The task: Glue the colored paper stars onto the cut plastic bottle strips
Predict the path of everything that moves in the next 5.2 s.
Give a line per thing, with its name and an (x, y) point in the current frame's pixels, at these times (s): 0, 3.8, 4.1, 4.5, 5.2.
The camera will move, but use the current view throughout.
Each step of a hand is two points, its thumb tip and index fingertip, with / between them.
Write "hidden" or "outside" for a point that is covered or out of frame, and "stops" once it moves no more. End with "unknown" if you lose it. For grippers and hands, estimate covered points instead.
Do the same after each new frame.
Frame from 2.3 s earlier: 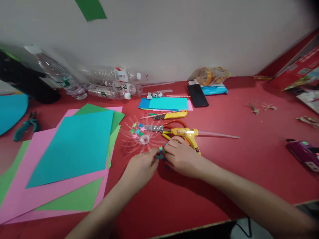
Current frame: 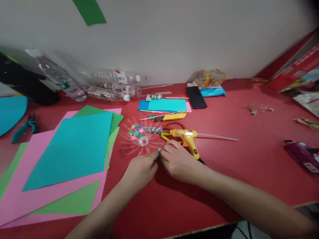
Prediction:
yellow hot glue gun: (185, 135) (185, 135) (181, 136) (189, 132) (195, 161)
left hand: (152, 162)/(156, 165) (149, 149)/(148, 158) (143, 148)/(143, 155) (144, 152)/(145, 159) (146, 156)/(148, 167)
right hand: (163, 161)/(164, 162) (194, 140)/(193, 136) (185, 140)/(189, 142) (189, 145)/(185, 145) (188, 174)/(184, 174)

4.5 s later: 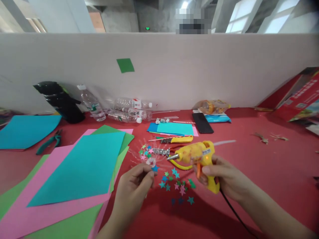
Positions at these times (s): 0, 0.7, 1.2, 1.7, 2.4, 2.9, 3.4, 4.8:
yellow hot glue gun: (198, 155) (207, 188) (206, 188) (206, 188) (207, 188) (206, 189) (211, 156) (181, 152)
blue paper star: (155, 169) (161, 173) (162, 175) (161, 174) (161, 174) (162, 175) (150, 164) (162, 173)
left hand: (154, 172)/(154, 180) (156, 177)/(157, 190) (158, 178)/(160, 191) (158, 178)/(160, 192) (157, 177)/(159, 191) (157, 179)/(160, 188) (146, 167)/(149, 174) (158, 171)/(157, 184)
right hand: (200, 168)/(195, 169) (200, 202)/(196, 205) (200, 200)/(202, 209) (200, 198)/(203, 208) (197, 202)/(202, 208) (197, 202)/(199, 203) (206, 171)/(203, 173) (170, 172)/(168, 175)

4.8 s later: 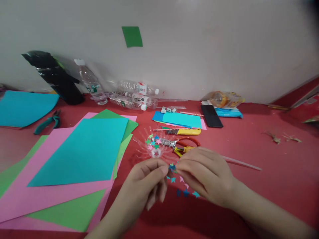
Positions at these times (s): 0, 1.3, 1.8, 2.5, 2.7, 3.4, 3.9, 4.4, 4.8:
blue paper star: (172, 167) (166, 156) (166, 157) (167, 158) (167, 158) (165, 158) (163, 159) (159, 157) (158, 152)
left hand: (167, 165)/(166, 178) (154, 158)/(161, 151) (156, 164)/(163, 157) (158, 164)/(164, 157) (159, 164)/(165, 156) (158, 161)/(164, 162) (157, 162)/(162, 161) (155, 157)/(158, 160) (158, 154)/(159, 160)
right hand: (182, 167)/(179, 170) (170, 155)/(169, 157) (172, 158)/(171, 163) (171, 158)/(171, 162) (171, 157)/(171, 160) (168, 159)/(171, 162) (167, 160)/(168, 163) (169, 155)/(169, 158) (169, 153)/(169, 157)

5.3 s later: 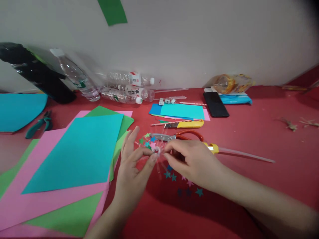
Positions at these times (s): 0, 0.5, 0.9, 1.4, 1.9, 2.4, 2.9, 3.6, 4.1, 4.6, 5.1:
yellow hot glue gun: (208, 147) (208, 147) (201, 153) (200, 148) (202, 149) (202, 149) (208, 151) stops
left hand: (153, 153)/(154, 158) (147, 151)/(147, 151) (141, 149)/(144, 146) (149, 151)/(147, 151) (147, 152)/(148, 149) (147, 152)/(146, 153) (149, 170)/(155, 170) (171, 197)/(184, 198) (187, 199)/(196, 198) (188, 196)/(193, 195) (186, 189)/(189, 189)
right hand: (168, 154)/(168, 158) (172, 152)/(171, 153) (190, 146)/(198, 152) (206, 154)/(212, 159) (207, 154)/(213, 157) (207, 153)/(213, 158) (197, 166)/(199, 171) (195, 175)/(195, 176) (202, 167)/(205, 172) (199, 174)/(204, 178) (197, 166)/(199, 169)

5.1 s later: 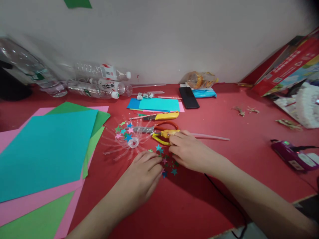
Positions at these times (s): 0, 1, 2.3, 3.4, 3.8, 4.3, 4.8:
yellow hot glue gun: (174, 134) (174, 134) (174, 134) (175, 137) (184, 126) (180, 149) (179, 151)
red paper star: hidden hidden (160, 162) (130, 148) (126, 147) (131, 148) (131, 151)
left hand: (161, 172)/(164, 172) (162, 176)/(167, 179) (159, 162)/(161, 171) (127, 152)/(128, 156) (122, 150)/(125, 158) (129, 153)/(131, 162) (130, 156)/(131, 166)
right hand: (172, 152)/(174, 155) (170, 163)/(172, 164) (165, 165)/(163, 169) (179, 143)/(187, 145) (190, 146)/(180, 140) (175, 161)/(169, 172) (171, 161)/(178, 174)

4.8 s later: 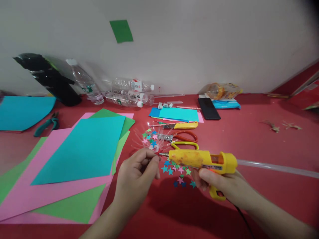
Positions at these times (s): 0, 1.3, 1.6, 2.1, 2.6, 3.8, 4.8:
yellow hot glue gun: (204, 161) (204, 161) (204, 161) (205, 162) (221, 133) (192, 138) (192, 138)
red paper star: (157, 154) (157, 154) (157, 154) (158, 154) (148, 146) (154, 158) (151, 148)
left hand: (156, 158)/(157, 168) (156, 158)/(157, 168) (156, 158)/(157, 167) (155, 158)/(158, 166) (142, 150)/(146, 154) (151, 157)/(149, 167) (145, 153)/(151, 151)
right hand: (196, 170)/(200, 185) (196, 171)/(206, 186) (196, 170)/(206, 186) (193, 173)/(197, 182) (209, 147)/(206, 149) (162, 160)/(158, 161) (158, 147)/(157, 153)

